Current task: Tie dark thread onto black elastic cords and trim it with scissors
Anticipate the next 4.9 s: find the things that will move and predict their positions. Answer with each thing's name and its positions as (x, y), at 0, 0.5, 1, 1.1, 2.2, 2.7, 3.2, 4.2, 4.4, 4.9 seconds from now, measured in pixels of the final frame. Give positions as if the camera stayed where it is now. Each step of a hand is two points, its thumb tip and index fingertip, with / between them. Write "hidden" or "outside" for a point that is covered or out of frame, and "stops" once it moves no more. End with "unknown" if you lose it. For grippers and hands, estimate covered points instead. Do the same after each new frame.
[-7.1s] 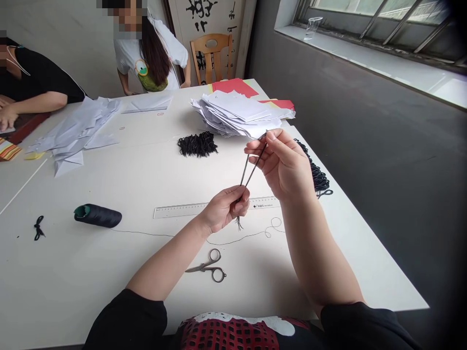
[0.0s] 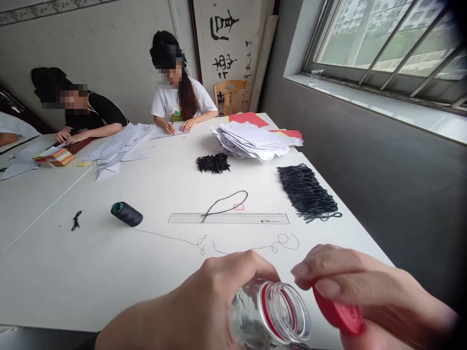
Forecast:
black elastic cord: (225, 203) (225, 203) (225, 203) (225, 203) (225, 203) (225, 203) (225, 203) (226, 194) (237, 189) (245, 188)
red bottle cap: (338, 308) (330, 301) (324, 296) (316, 274) hidden hidden hidden hidden hidden hidden
right hand: outside/(314, 290) outside (319, 316)/(314, 290) (311, 280)/(331, 292) unknown

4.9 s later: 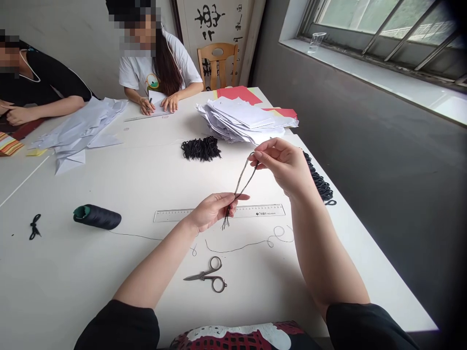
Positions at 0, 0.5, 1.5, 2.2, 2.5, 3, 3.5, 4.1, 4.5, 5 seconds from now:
black elastic cord: (242, 185) (246, 181) (246, 178) (226, 197) (219, 205) (225, 189) (216, 186) stops
left hand: (236, 194)/(245, 201) (240, 201)/(243, 205) (236, 197)/(238, 202) (228, 196)/(228, 200) (222, 195)/(220, 202) (228, 200)/(226, 179) (218, 181)/(222, 185) (214, 189)/(218, 193) stops
right hand: (253, 151)/(258, 154) (261, 146)/(265, 147) (272, 140)/(277, 141) (234, 173)/(229, 168) (213, 200)/(206, 191) (226, 191)/(226, 195) (222, 179)/(224, 185) (221, 186)/(221, 193) (216, 190)/(220, 189) (220, 190)/(227, 191)

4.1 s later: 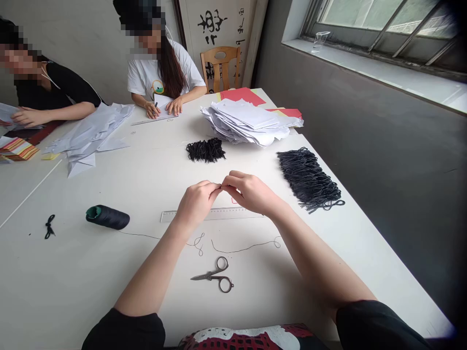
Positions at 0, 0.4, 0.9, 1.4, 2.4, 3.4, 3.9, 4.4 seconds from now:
left hand: (220, 189)/(223, 194) (222, 186)/(222, 195) (224, 189)/(222, 192) (223, 185)/(223, 191) (217, 178)/(217, 185) (222, 183)/(223, 190) (226, 190)/(226, 197) (222, 186)/(222, 192)
right hand: (226, 187)/(226, 194) (222, 190)/(225, 189) (226, 190)/(233, 191) (224, 188)/(232, 191) (220, 186)/(223, 196) (227, 186)/(227, 189) (235, 192)/(235, 194) (235, 178)/(232, 181)

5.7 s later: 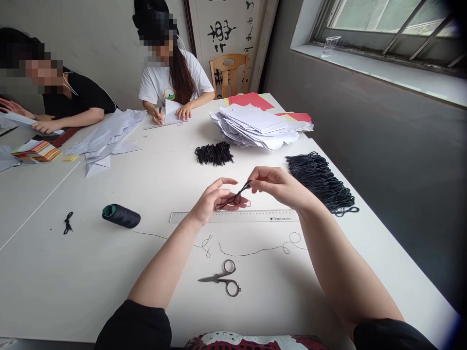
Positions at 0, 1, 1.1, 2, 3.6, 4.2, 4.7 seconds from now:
black elastic cord: (237, 195) (342, 188) (349, 196) (347, 212) stops
spool of dark thread: (121, 216) (121, 216) (121, 216) (121, 216) (121, 216) (175, 205) (229, 221)
left hand: (235, 189)/(238, 186) (252, 205)/(248, 214) (252, 205)/(247, 215) (252, 205)/(250, 210) (147, 209)/(142, 200) (190, 216)/(188, 204) (237, 235)/(235, 214)
right hand: (247, 184)/(250, 188) (343, 177)/(341, 181) (350, 183)/(347, 186) (368, 191)/(363, 183) (279, 232)/(267, 214) (251, 239)/(241, 220) (229, 234)/(224, 220)

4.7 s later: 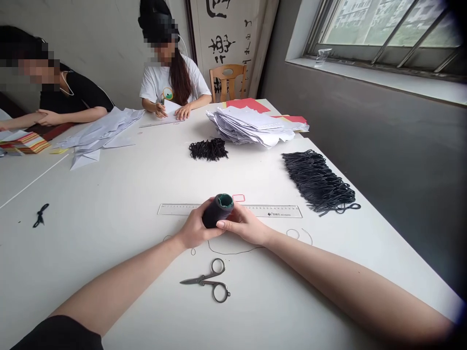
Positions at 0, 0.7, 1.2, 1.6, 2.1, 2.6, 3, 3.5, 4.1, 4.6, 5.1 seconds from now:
spool of dark thread: (217, 211) (213, 204) (211, 206) (205, 192) (195, 195) (199, 195) (196, 195) (201, 193) (208, 201) (211, 202) (186, 211)
left hand: (226, 228)/(226, 206) (208, 199)/(222, 202) (213, 199)/(227, 206) (207, 199)/(211, 191) (201, 192)/(201, 191) (190, 187)/(208, 188) (197, 189)/(206, 188) (205, 194)/(210, 189) (209, 198)/(218, 196) (216, 206)/(220, 203) (194, 217)/(194, 209)
right hand: (217, 224)/(213, 211) (219, 208)/(212, 200) (219, 213)/(213, 202) (223, 204)/(221, 197) (229, 200)/(246, 216) (224, 222)/(243, 225) (250, 185)/(266, 196) (313, 135)/(312, 161) (218, 218)/(215, 206) (229, 202)/(226, 216) (280, 139)/(274, 153)

